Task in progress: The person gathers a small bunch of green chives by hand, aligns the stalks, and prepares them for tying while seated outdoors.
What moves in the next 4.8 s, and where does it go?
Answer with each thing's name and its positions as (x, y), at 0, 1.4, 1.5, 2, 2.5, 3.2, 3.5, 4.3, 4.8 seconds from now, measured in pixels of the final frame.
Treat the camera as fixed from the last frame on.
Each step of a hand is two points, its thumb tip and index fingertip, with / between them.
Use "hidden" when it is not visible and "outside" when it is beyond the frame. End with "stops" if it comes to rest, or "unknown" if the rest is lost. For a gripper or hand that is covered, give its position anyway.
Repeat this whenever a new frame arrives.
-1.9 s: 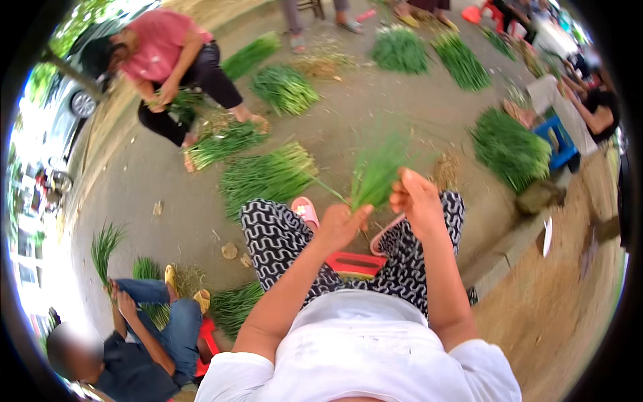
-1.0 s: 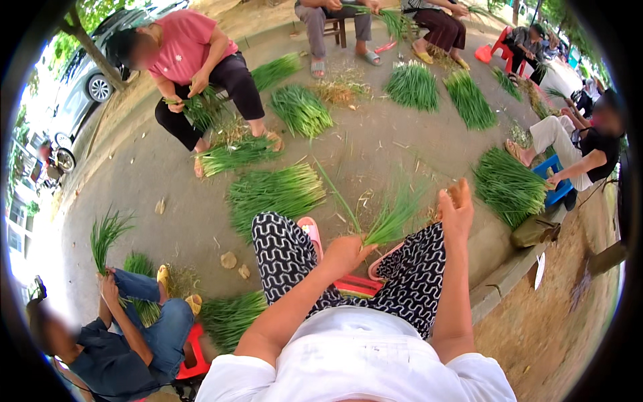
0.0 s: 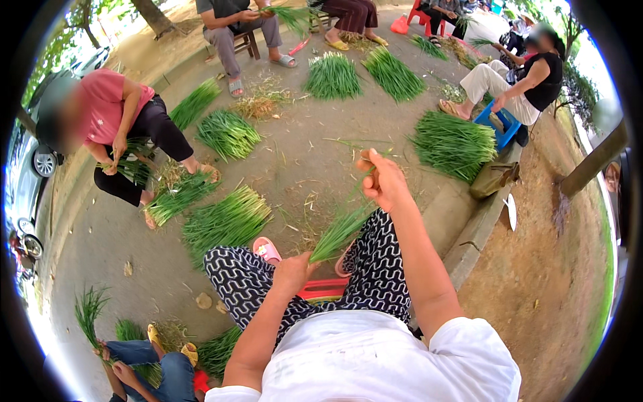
bunch of green chives: (336, 237) (327, 239) (326, 236) (286, 221) (296, 213) (336, 210) (352, 202) (342, 207) (338, 212)
left hand: (318, 264)/(310, 257) (311, 263)/(305, 259) (311, 262)/(304, 258) (283, 238)/(295, 243) (308, 239)/(311, 239) (336, 248)/(336, 248) (323, 247)/(318, 237) (314, 240)/(311, 245) (316, 237)/(311, 244)
right hand: (375, 151)/(363, 157) (387, 158)/(380, 160) (385, 157)/(379, 159) (389, 178)/(388, 176) (317, 224)/(309, 229) (319, 225)/(315, 220) (323, 226)/(322, 223) (315, 224)/(316, 225) (318, 220)/(318, 221)

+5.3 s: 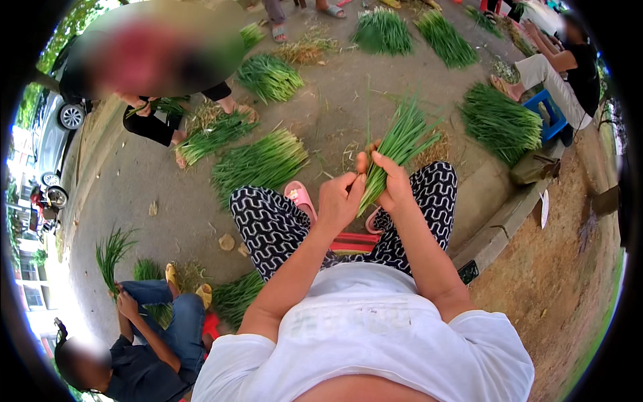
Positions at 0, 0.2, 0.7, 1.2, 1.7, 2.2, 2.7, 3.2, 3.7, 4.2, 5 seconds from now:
bunch of green chives: (393, 153) (397, 151) (407, 150) (418, 154) (450, 154) (470, 165) (450, 156) (434, 154) (421, 154) (398, 153) (372, 161)
left hand: (362, 177)/(355, 187) (357, 175)/(353, 188) (356, 176)/(348, 189) (342, 183)/(333, 194) (309, 177)/(307, 186) (288, 160)/(289, 168) (377, 190)/(380, 183) (374, 184)/(377, 186) (377, 182)/(378, 184) (354, 170)/(355, 161) (383, 224)/(390, 223)
right hand: (376, 153)/(373, 147) (384, 143)/(383, 138) (387, 145)/(391, 140) (409, 140)/(411, 138) (443, 140)/(445, 138) (472, 146)/(474, 147) (447, 141)/(447, 138) (426, 141)/(426, 137) (409, 144)/(407, 138) (373, 164)/(373, 155) (353, 185)/(356, 175)

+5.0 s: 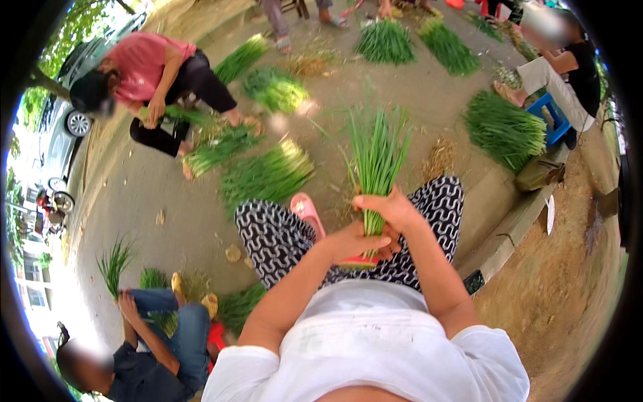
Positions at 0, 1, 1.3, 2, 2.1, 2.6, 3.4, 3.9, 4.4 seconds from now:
bunch of green chives: (377, 176) (326, 185) (297, 179) (326, 184) (323, 184) (312, 187) (303, 190) stops
left hand: (388, 239)/(395, 237) (349, 191)/(357, 186) (323, 178)/(332, 172) (353, 194)/(367, 181) (347, 189)/(360, 175) (342, 180)/(347, 174) (328, 177)/(333, 171) (336, 182)/(341, 175) (333, 177)/(339, 170)
right hand: (358, 200)/(361, 190) (374, 179)/(366, 174) (373, 202)/(364, 197) (364, 219)/(369, 228) (366, 220)/(370, 228) (377, 197)/(369, 196) (371, 194)/(373, 190) (362, 194)/(365, 204) (368, 186)/(364, 186)

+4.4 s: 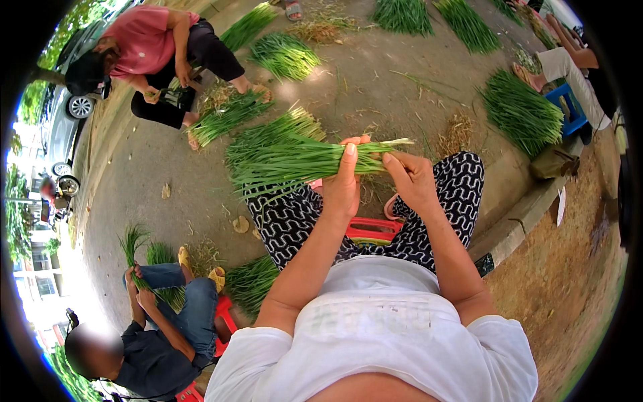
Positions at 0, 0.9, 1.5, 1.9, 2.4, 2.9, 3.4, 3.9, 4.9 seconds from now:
bunch of green chives: (321, 160) (317, 157) (295, 148) (322, 149) (298, 143) (329, 145) (321, 154) (320, 139) (353, 159)
left hand: (351, 146)/(358, 139) (333, 140)/(343, 135) (297, 136)/(310, 130) (348, 148)/(354, 147) (322, 134)/(325, 128) (364, 161)/(367, 156) (355, 164)/(359, 155) (313, 119)/(320, 110) (364, 160)/(385, 164)
right hand: (389, 158)/(384, 158) (422, 143)/(416, 156) (493, 129)/(482, 139) (440, 125)/(433, 135) (376, 187)/(372, 178) (362, 194)/(363, 184) (355, 211)/(359, 214) (375, 196)/(378, 200) (386, 173)/(389, 170)

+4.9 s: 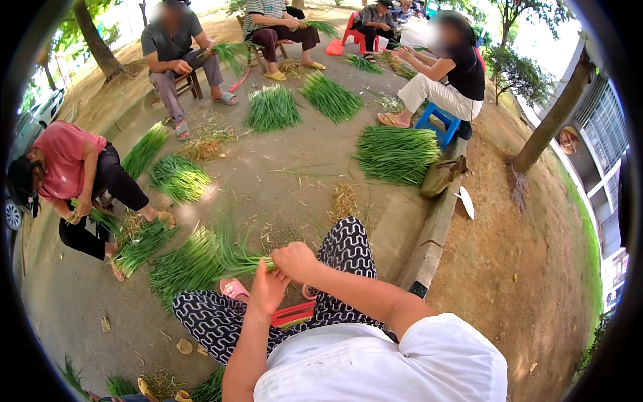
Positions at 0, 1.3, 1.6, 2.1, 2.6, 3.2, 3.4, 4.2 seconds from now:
bunch of green chives: (251, 261) (215, 262) (203, 264) (196, 262) (211, 248) (207, 264) (202, 269) (206, 271)
left hand: (259, 259)/(279, 256) (230, 244)/(226, 234) (215, 246)/(213, 240) (250, 246)/(252, 243) (257, 246)/(253, 241) (238, 250)/(234, 243) (225, 252)/(222, 245) (223, 252)/(224, 250)
right hand: (282, 263)/(284, 259) (289, 213)/(275, 219) (277, 238)/(279, 231) (267, 257)/(263, 247) (274, 256)/(270, 250) (310, 224)/(315, 226) (323, 217)/(325, 211) (304, 212)/(308, 206)

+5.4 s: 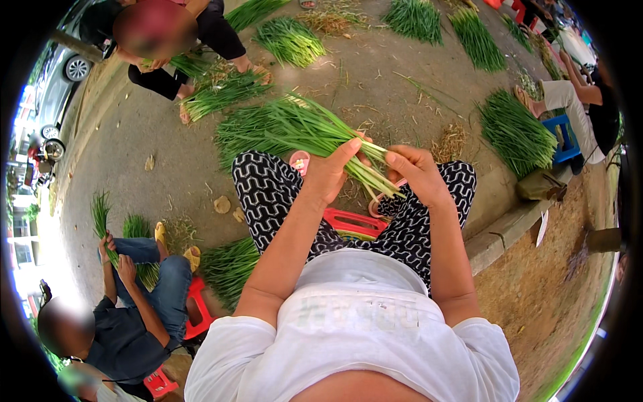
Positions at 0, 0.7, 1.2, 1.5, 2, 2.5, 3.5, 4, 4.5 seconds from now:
bunch of green chives: (323, 138) (315, 137) (313, 141) (311, 139) (315, 138) (319, 137) (327, 128) (341, 127) (344, 128)
left hand: (358, 141)/(359, 135) (359, 146)/(360, 136) (345, 145)/(347, 136) (345, 143)/(345, 134) (345, 141)/(343, 133) (348, 139)/(344, 129) (334, 121)/(333, 115) (353, 116)/(352, 112) (360, 116)/(355, 108)
right hand: (390, 154)/(387, 162) (379, 171)/(381, 174) (371, 161)/(367, 163) (372, 159)/(371, 159) (374, 161)/(376, 160) (382, 157)/(380, 149) (540, 234)/(541, 225) (534, 265)/(534, 257) (533, 272)/(534, 264)

